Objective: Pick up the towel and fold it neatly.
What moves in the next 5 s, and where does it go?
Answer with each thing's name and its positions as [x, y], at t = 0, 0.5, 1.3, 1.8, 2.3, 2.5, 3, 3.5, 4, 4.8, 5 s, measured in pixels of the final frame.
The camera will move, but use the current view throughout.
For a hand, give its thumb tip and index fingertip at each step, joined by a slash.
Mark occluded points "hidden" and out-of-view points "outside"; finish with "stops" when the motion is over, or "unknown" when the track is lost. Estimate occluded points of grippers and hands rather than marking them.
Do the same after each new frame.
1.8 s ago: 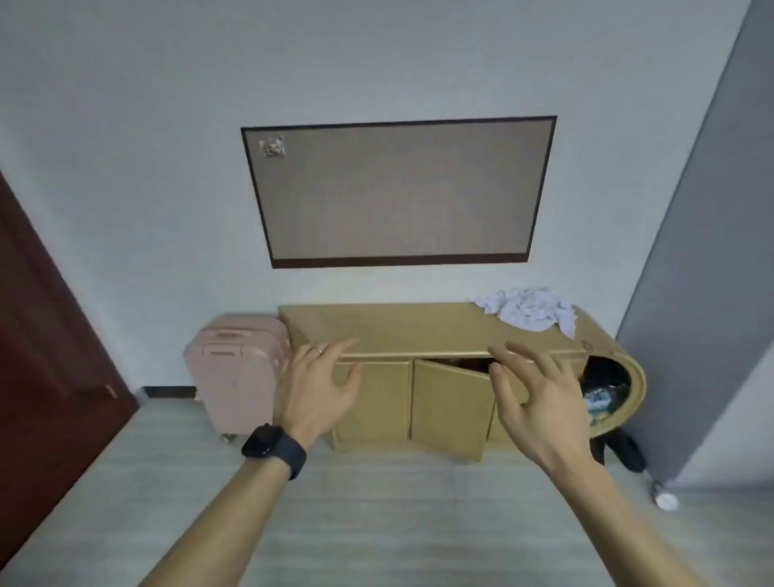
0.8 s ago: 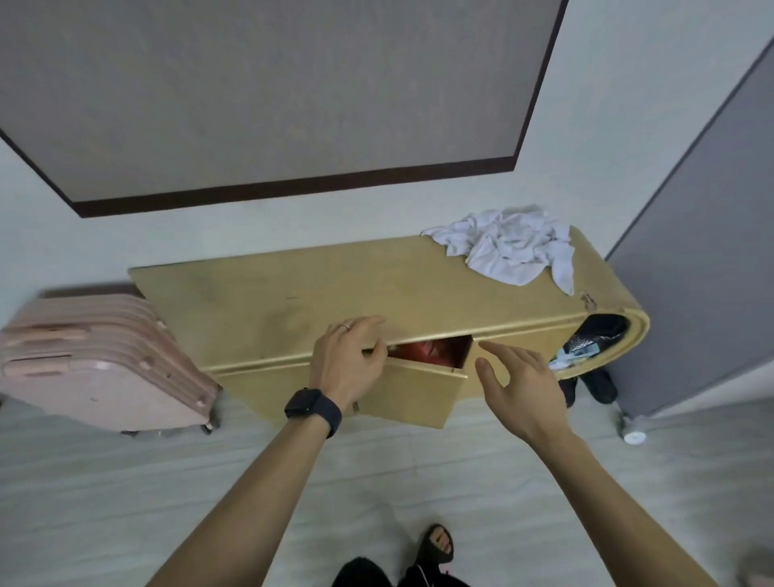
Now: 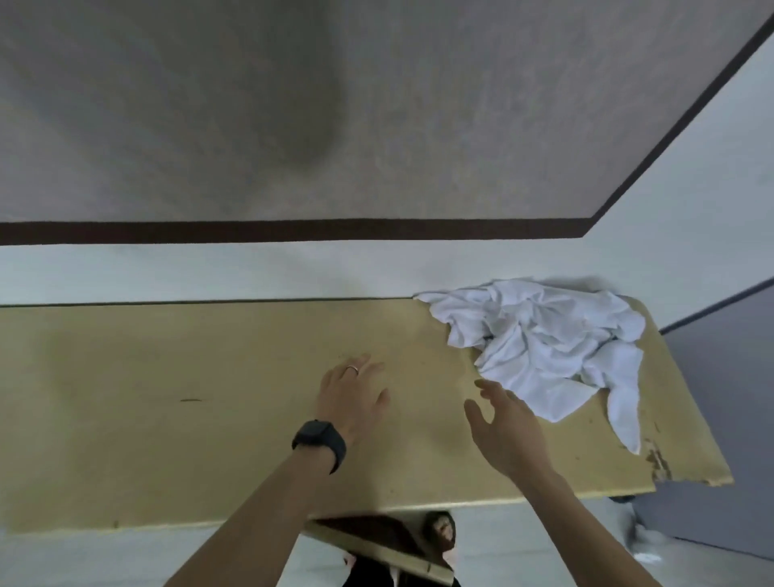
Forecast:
small white towel: [472, 317] [466, 315] [514, 423] [459, 560] outside outside [246, 528] [298, 430] [326, 378] [342, 440] [344, 432]
left hand: [384, 387]/[385, 360] [385, 388]/[381, 357] [522, 359]/[480, 342] [412, 466]/[427, 452] [437, 525]/[428, 494] [383, 482]/[392, 478] [215, 410]/[215, 430] [218, 358]/[232, 351] [242, 394]/[252, 383] [281, 420]/[280, 416] [283, 405]/[284, 397]
right hand: [469, 402]/[476, 382] [478, 350]/[467, 341] [520, 337]/[514, 331] [497, 516]/[522, 518] [419, 506]/[435, 507] [394, 522]/[412, 500] [398, 512]/[404, 540] [438, 399]/[440, 398] [429, 413]/[429, 404] [416, 410]/[417, 408] [413, 392]/[411, 388]

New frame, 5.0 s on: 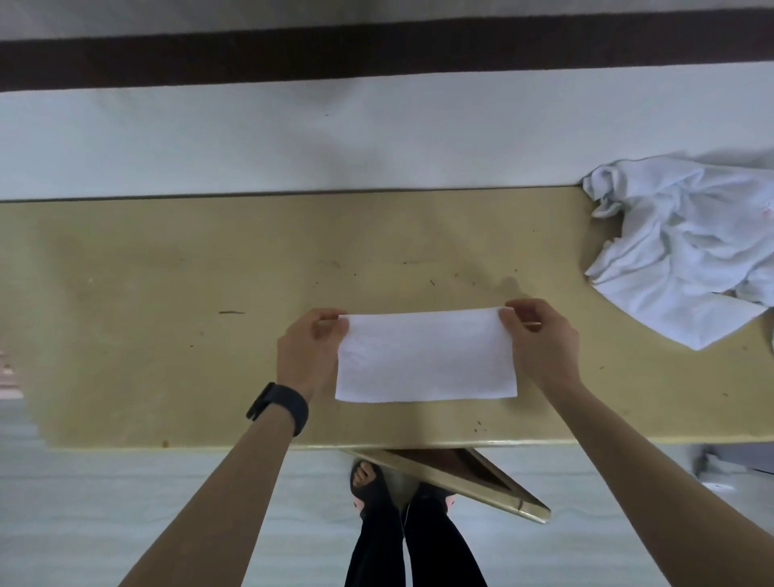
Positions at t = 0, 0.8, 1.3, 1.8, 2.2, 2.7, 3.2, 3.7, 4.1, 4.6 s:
small white towel: [426, 356] [426, 358] [424, 359] [427, 338] [438, 364] [436, 378] [437, 351] [432, 337] [432, 335] [439, 329]
left hand: [341, 321]/[342, 312] [350, 327]/[337, 311] [392, 361]/[371, 328] [388, 403]/[392, 381] [388, 459]/[396, 420] [392, 450]/[397, 441] [409, 349]/[403, 363] [399, 302]/[394, 314] [404, 294]/[393, 310] [427, 337]/[421, 298]
right hand: [511, 309]/[507, 304] [508, 318]/[514, 301] [450, 360]/[473, 329] [435, 321]/[444, 288] [460, 460]/[460, 412] [489, 442]/[456, 430] [473, 354]/[478, 374] [474, 307]/[472, 318] [479, 305]/[482, 317] [456, 332]/[467, 294]

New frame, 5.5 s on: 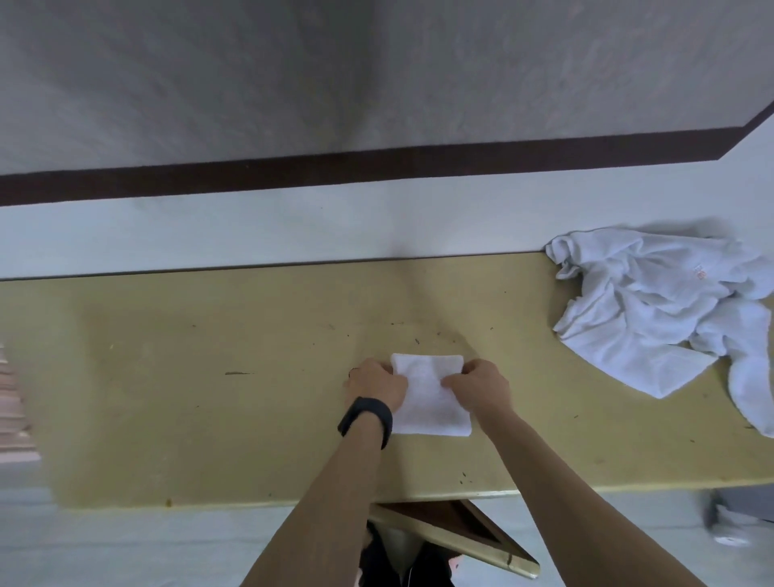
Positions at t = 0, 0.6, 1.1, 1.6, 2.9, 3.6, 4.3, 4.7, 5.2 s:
small white towel: [429, 395] [157, 288] hidden hidden hidden hidden hidden hidden hidden
left hand: [398, 377]/[394, 378] [57, 312]/[52, 287] unknown
right hand: [447, 381]/[455, 377] [183, 270]/[211, 271] unknown

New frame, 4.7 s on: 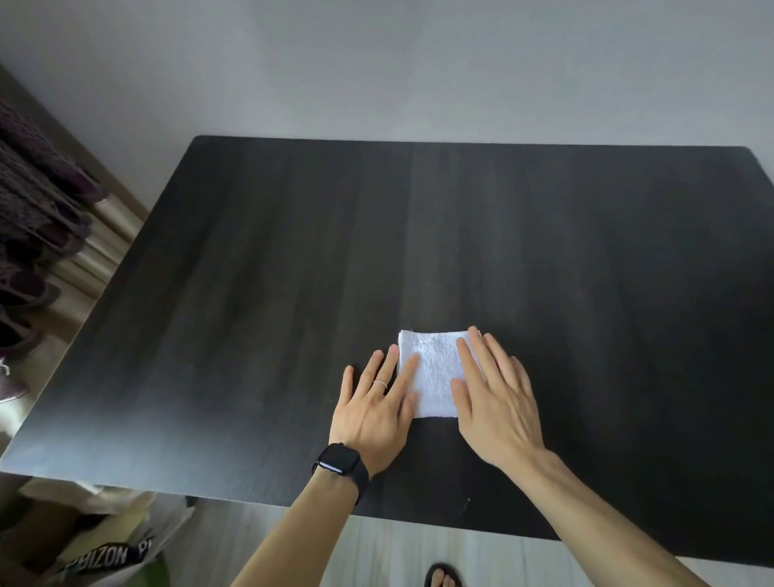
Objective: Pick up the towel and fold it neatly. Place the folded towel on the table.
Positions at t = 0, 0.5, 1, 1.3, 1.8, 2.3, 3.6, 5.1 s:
left hand: [410, 388]/[410, 348] [422, 382]/[425, 344] [686, 411]/[688, 332] unknown
right hand: [461, 380]/[468, 345] [472, 384]/[482, 352] outside unknown

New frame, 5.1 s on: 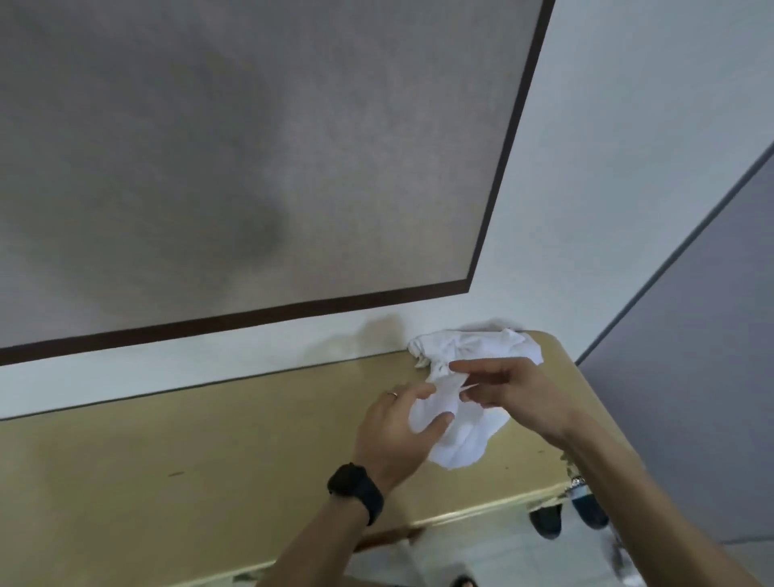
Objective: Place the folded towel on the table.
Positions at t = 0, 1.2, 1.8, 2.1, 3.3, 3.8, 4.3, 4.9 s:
small white towel: [452, 420] [311, 442] [292, 406] [290, 472] [309, 501] stops
left hand: [447, 413]/[435, 390] [228, 440]/[231, 445] [192, 412]/[202, 407] [219, 522]/[225, 523] [244, 481]/[249, 476] [256, 491]/[258, 482] [257, 474]/[260, 474] [259, 481]/[256, 472]
right hand: [473, 394]/[450, 370] [349, 410]/[342, 412] [354, 390]/[350, 383] [363, 501]/[358, 493] [357, 452]/[356, 453] [346, 462]/[346, 450] [351, 455]/[352, 456] [354, 458]/[353, 450]

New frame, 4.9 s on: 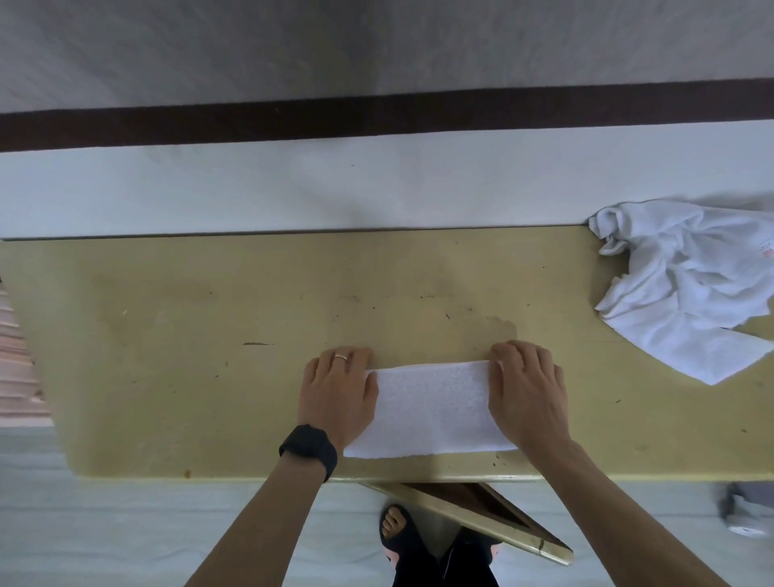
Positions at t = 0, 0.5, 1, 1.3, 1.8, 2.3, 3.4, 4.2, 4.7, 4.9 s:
small white towel: [431, 409] [430, 406] [440, 389] [443, 392] [442, 400] [441, 371] [436, 369] [436, 381] [373, 264] hidden
left hand: [367, 377]/[362, 363] [393, 415]/[384, 388] [408, 462]/[409, 428] [393, 485]/[415, 448] [413, 456]/[413, 456] [409, 336]/[406, 348] [420, 377]/[412, 338] [411, 352]/[404, 356] [235, 212]/[256, 192] unknown
right hand: [503, 372]/[501, 360] [475, 398]/[488, 386] [461, 386]/[456, 361] [488, 497]/[465, 453] [489, 457]/[477, 451] [479, 343]/[478, 344] [453, 377]/[464, 336] [449, 356]/[459, 353] [483, 162]/[583, 232] unknown

